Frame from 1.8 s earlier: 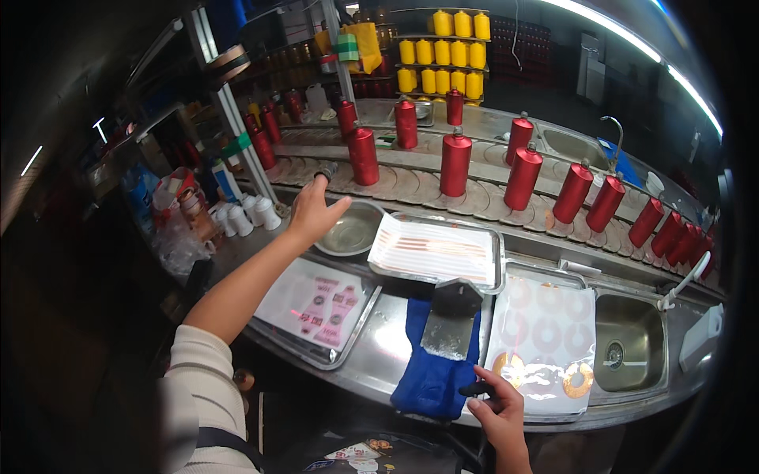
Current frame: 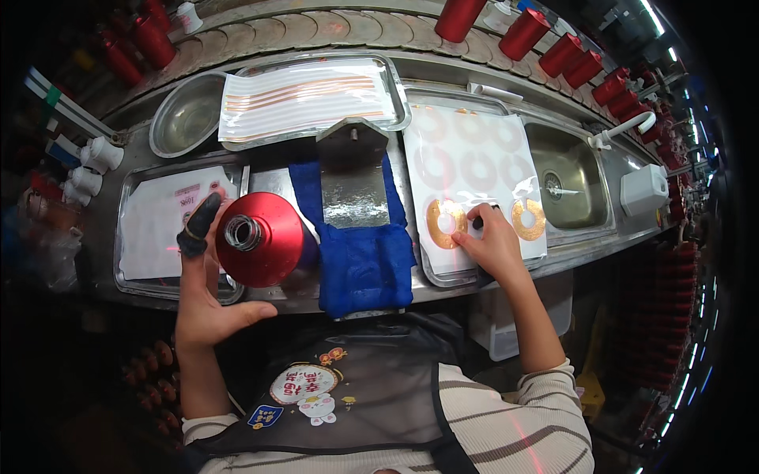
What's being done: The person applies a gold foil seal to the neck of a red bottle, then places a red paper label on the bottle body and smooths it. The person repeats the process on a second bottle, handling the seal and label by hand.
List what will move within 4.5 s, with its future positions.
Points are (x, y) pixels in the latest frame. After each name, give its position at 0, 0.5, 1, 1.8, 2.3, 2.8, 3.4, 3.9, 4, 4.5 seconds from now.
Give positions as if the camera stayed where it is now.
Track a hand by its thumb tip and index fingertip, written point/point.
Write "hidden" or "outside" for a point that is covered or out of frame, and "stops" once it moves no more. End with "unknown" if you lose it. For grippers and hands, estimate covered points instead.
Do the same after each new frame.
red bottle: (261, 239) (264, 243) (257, 235) (203, 212) (203, 212) (207, 219) (208, 212) (229, 210) stops
gold foil ring seal: (446, 223) (436, 138) (445, 118) (312, 218) (226, 212) (240, 212) (236, 205) stops
dark blue scraper card: (484, 273) (479, 153) (480, 128) (402, 305) (359, 264) (326, 231) (326, 221) hidden hidden hidden
left hand: (282, 318)/(218, 200) (305, 283)/(225, 235) (319, 289)/(234, 212) (289, 314)/(293, 277) (242, 237)/(213, 224) (244, 230)/(208, 194) (248, 228)/(229, 183) stops
right hand: (449, 236)/(461, 218) (446, 130)/(453, 109) (451, 110)/(456, 105) (346, 219)/(350, 186) (275, 176)/(262, 127) (286, 180)/(285, 125) (278, 172)/(295, 113) (278, 204)/(299, 114) (278, 205)/(300, 114) (276, 203)/(294, 120)

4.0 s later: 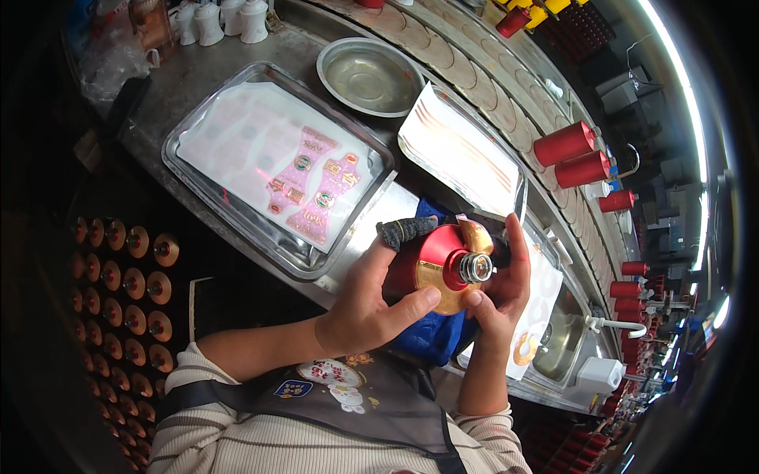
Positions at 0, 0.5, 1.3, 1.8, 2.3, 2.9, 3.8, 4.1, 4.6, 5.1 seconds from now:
red bottle: (436, 268) (437, 266) (459, 271) stops
gold foil ring seal: (453, 278) (448, 274) (436, 269) (431, 267) (433, 268) (436, 268) (438, 270) (437, 268) (435, 267) (444, 269)
left hand: (433, 292)/(435, 231) (431, 288)/(430, 225) (422, 292)/(420, 216) unknown
right hand: (466, 289)/(509, 216) (467, 287)/(503, 217) (460, 277)/(484, 214) (454, 278)/(478, 214) (456, 272)/(478, 217) (451, 286)/(482, 220) (449, 289)/(483, 218) (455, 286)/(484, 218) (450, 279)/(480, 217) (444, 290)/(486, 215)

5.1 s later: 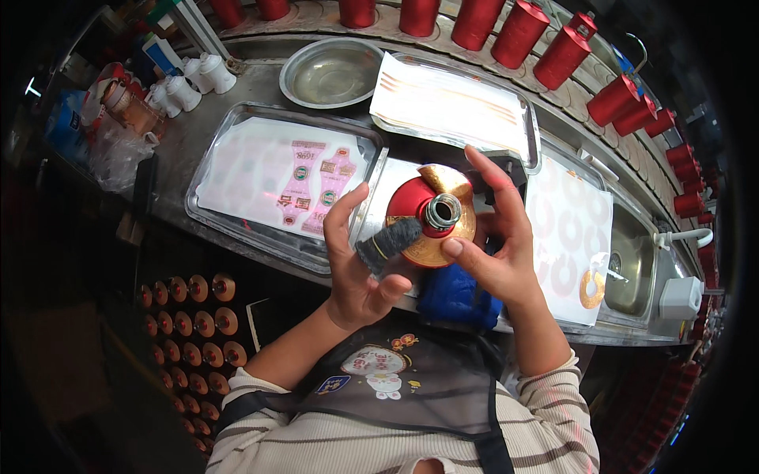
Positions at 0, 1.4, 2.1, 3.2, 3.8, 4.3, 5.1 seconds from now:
red bottle: (427, 222) (420, 227) (415, 235) (424, 226) stops
gold foil ring seal: (439, 224) (425, 213) (418, 233) (426, 224) stops
dark blue scraper card: (480, 290) (478, 267) (481, 274) (470, 293) (472, 297) (468, 297) (482, 295)
left hand: (412, 285)/(396, 205) (450, 264)/(407, 200) (425, 284)/(411, 189) (422, 241)/(425, 178) (429, 249)/(427, 179) stops
right hand: (447, 246)/(470, 153) (446, 200)/(446, 144) (454, 218)/(462, 154) (446, 233)/(453, 185) (443, 247)/(447, 195) (447, 231)/(446, 191) (442, 254)/(445, 195)

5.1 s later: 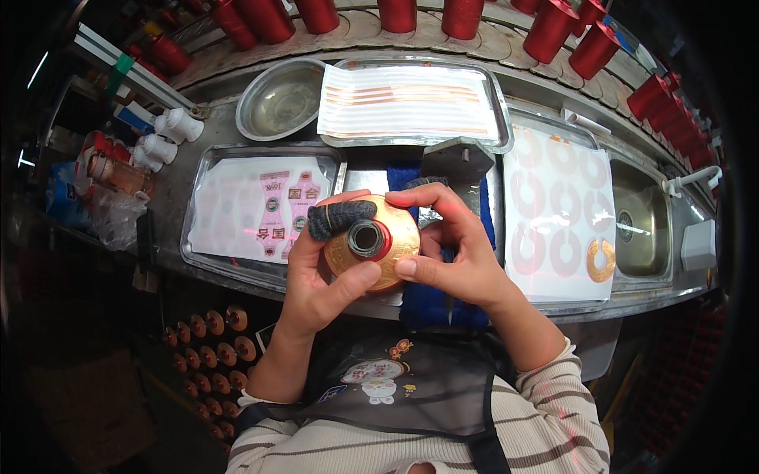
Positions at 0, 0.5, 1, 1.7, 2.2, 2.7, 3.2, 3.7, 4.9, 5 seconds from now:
red bottle: (370, 244) (370, 243) (371, 243) (371, 240) (375, 245) (375, 239) (387, 234) (391, 220) stops
gold foil ring seal: (371, 244) (372, 243) (371, 242) (372, 240) (375, 245) (376, 238) (395, 229) (399, 212) stops
dark blue scraper card: (451, 303) (451, 296) (452, 296) (469, 226) (448, 237) (451, 233) (439, 254) (410, 245) (430, 252) (431, 252)
left hand: (375, 270)/(364, 201) (383, 273)/(365, 198) (390, 265)/(366, 200) (387, 266)/(363, 194) (376, 278)/(360, 201) (379, 272)/(364, 200) (410, 279)/(378, 200) (425, 257)/(371, 186) (434, 259)/(360, 189) (429, 260)/(354, 186)
right hand: (398, 268)/(395, 204) (405, 241)/(391, 201) (404, 251)/(394, 202) (464, 174)/(442, 167) (432, 231)/(445, 202) (441, 219)/(455, 196) (448, 271)/(430, 262) (424, 261)/(405, 252) (427, 265)/(421, 253) (426, 265)/(420, 253)

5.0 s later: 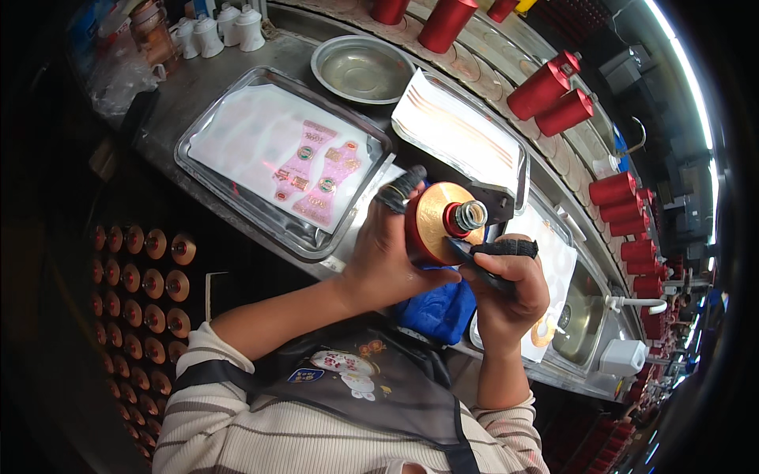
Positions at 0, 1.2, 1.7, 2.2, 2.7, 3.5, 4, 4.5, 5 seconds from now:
red bottle: (439, 225) (440, 223) (433, 216) (418, 221) (415, 235) (426, 221) (434, 246) (429, 236) (437, 218)
gold foil ring seal: (449, 223) (450, 221) (440, 213) (420, 220) (420, 236) (438, 219) (445, 248) (437, 238) (443, 210)
dark blue scraper card: (477, 261) (476, 264) (437, 258) (476, 255) (520, 216) (491, 252) (465, 190) (490, 203) (452, 284)
left hand: (445, 269)/(426, 180) (434, 268)/(430, 190) (436, 260)/(418, 191) (428, 262)/(411, 193) (402, 291)/(426, 204) (437, 279)/(426, 206) (422, 292)/(448, 211) (422, 282)/(441, 193) (437, 253)/(432, 181)
right hand: (460, 270)/(475, 257) (453, 271)/(468, 256) (428, 281)/(431, 261) (464, 245)/(480, 234) (508, 204)/(517, 200) (488, 239)/(498, 228) (450, 189)/(456, 168) (476, 182)/(488, 174) (450, 287)/(457, 276)

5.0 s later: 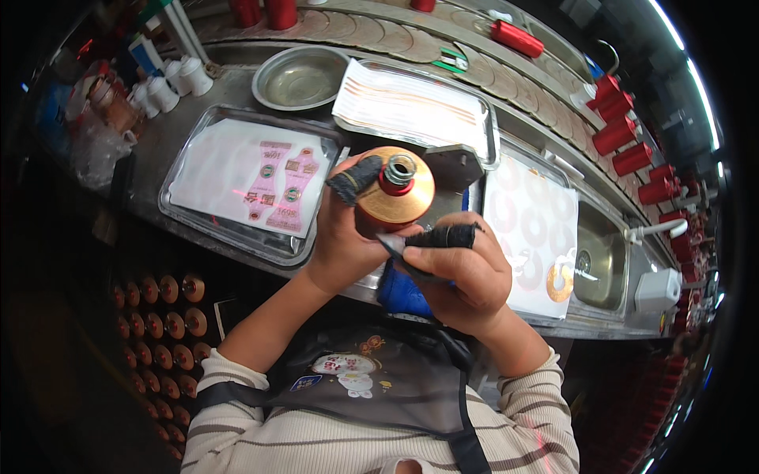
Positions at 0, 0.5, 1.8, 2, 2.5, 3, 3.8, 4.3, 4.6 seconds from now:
red bottle: (391, 197) (361, 174) (449, 243) (449, 243) (453, 245) (452, 248) (440, 245) stops
gold foil ring seal: (395, 187) (348, 133) hidden hidden hidden hidden hidden hidden hidden
pink printed label: (264, 180) (264, 180) (264, 180) (271, 175) (236, 191) (216, 172) (290, 193) (495, 292) (463, 262)
dark blue scraper card: (409, 257) (458, 266) (483, 312) (484, 315) (488, 312) (486, 316) hidden hidden (487, 313)
left hand: (406, 231)/(371, 162) (388, 198)/(333, 137) (408, 206)/(394, 177) (286, 171)/(283, 158) (239, 191)/(223, 171) (237, 139)/(220, 126) (266, 187)/(265, 163) (472, 247)/(486, 210) (468, 202)/(473, 184)
right hand: (413, 261)/(408, 247) (447, 270)/(452, 245) (467, 273)/(476, 233) (467, 273)/(478, 232) (471, 274)/(481, 234) (469, 274)/(480, 232) (440, 312)/(478, 242) (446, 314)/(470, 239) (452, 304)/(469, 251)

